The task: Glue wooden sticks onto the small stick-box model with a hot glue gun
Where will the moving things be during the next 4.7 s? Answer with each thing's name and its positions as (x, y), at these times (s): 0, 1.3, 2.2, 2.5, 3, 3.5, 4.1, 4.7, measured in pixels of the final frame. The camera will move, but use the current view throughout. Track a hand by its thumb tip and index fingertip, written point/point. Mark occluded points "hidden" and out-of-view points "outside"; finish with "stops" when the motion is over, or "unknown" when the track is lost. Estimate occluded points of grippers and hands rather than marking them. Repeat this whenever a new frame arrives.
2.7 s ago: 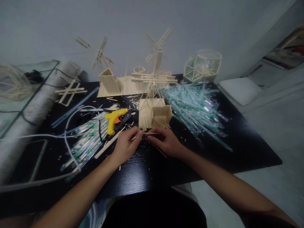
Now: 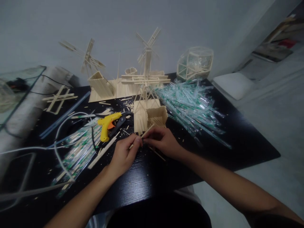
thin wooden stick: (148, 131) (147, 131) (147, 141) (145, 145) (149, 150) (147, 149) (141, 140) (146, 134)
short wooden stick: (132, 146) (129, 144) (132, 144) (129, 143) (134, 147) (133, 145) (124, 140) (128, 140)
left hand: (140, 138)/(141, 148) (137, 137)/(135, 149) (142, 138)/(142, 151) (140, 136)/(138, 150) (144, 142)/(143, 156) (143, 140)/(141, 154) (133, 132)/(132, 144) (138, 136)/(141, 135)
right hand: (142, 142)/(145, 139) (151, 125)/(149, 133) (142, 142)/(145, 151) (143, 145)/(144, 153) (142, 147)/(145, 158) (142, 151)/(143, 158) (143, 144)/(138, 147) (147, 135)/(142, 135)

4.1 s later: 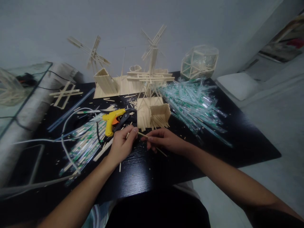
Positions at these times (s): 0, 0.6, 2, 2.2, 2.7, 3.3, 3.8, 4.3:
thin wooden stick: (144, 136) (149, 131) stops
short wooden stick: (128, 136) (132, 135) (135, 139) (137, 140) (136, 140) (139, 144) stops
left hand: (136, 128)/(135, 139) (141, 132)/(144, 131) (143, 134)/(144, 141) (145, 135)/(146, 142) (144, 134)/(144, 140) (148, 138)/(148, 142) stops
right hand: (147, 139)/(141, 142) (150, 131)/(146, 131) (149, 133)/(148, 133) (148, 134)/(147, 134) (152, 127)/(151, 130) (152, 130)/(149, 130) stops

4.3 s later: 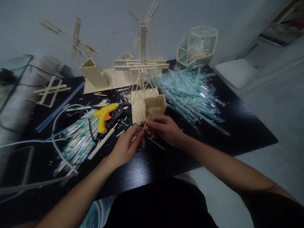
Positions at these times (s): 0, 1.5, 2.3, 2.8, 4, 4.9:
short wooden stick: (134, 139) (133, 138) (135, 141) (134, 139) (140, 141) (139, 140)

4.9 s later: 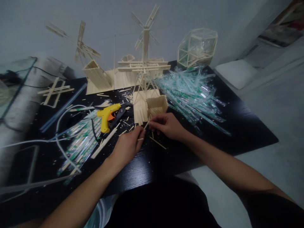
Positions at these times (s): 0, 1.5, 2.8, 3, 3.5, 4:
short wooden stick: (141, 139) (138, 137) (136, 135) (133, 134) (131, 135) (128, 131)
left hand: (143, 134)/(143, 135) (143, 132)/(144, 133) (141, 130)/(143, 136) (140, 129)/(142, 132) (141, 130)/(142, 132) (137, 126)/(138, 128)
right hand: (148, 123)/(149, 126) (145, 121)/(146, 122) (143, 130)/(145, 128) (147, 126)/(147, 123) (147, 130)/(150, 126) (146, 129)/(146, 123)

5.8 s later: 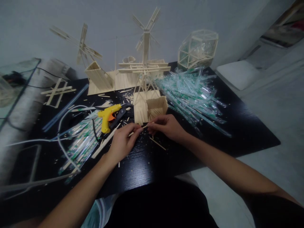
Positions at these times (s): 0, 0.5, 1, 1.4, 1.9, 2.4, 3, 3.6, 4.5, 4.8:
thin wooden stick: (148, 125) (150, 130) (146, 126) (148, 131) (147, 128) (148, 132) (148, 129) (147, 130) (146, 127) (146, 132)
right hand: (147, 126)/(148, 127) (146, 133)/(146, 133) (146, 130)/(148, 126) (145, 134)/(147, 132) (146, 130)/(148, 127) (146, 134)/(147, 133) (145, 132)/(147, 127) (145, 131)/(147, 132) (145, 130)/(147, 128) (144, 135)/(146, 132)

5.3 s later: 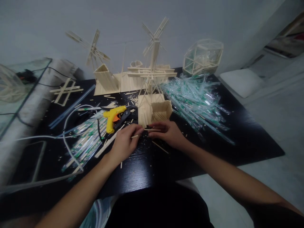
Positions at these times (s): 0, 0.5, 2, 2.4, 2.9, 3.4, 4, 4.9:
thin wooden stick: (152, 130) (145, 130) (149, 128) (150, 127) (148, 129) (149, 135) (151, 147) (150, 137)
short wooden stick: (135, 136) (132, 137) (130, 134) (126, 131) (131, 135) (132, 139) (140, 142) (133, 134)
left hand: (142, 131)/(143, 132) (148, 135)/(147, 126) (143, 131)/(143, 130) (135, 125)/(134, 132) (141, 129)/(141, 132) (143, 133)/(144, 136) (148, 139)/(145, 146) (142, 129)/(141, 135)
right hand: (148, 136)/(149, 128) (149, 131)/(149, 133) (150, 129)/(152, 133) (152, 125)/(153, 131) (150, 130)/(151, 133) (148, 136)/(153, 139) (145, 147)/(151, 148) (148, 134)/(148, 139)

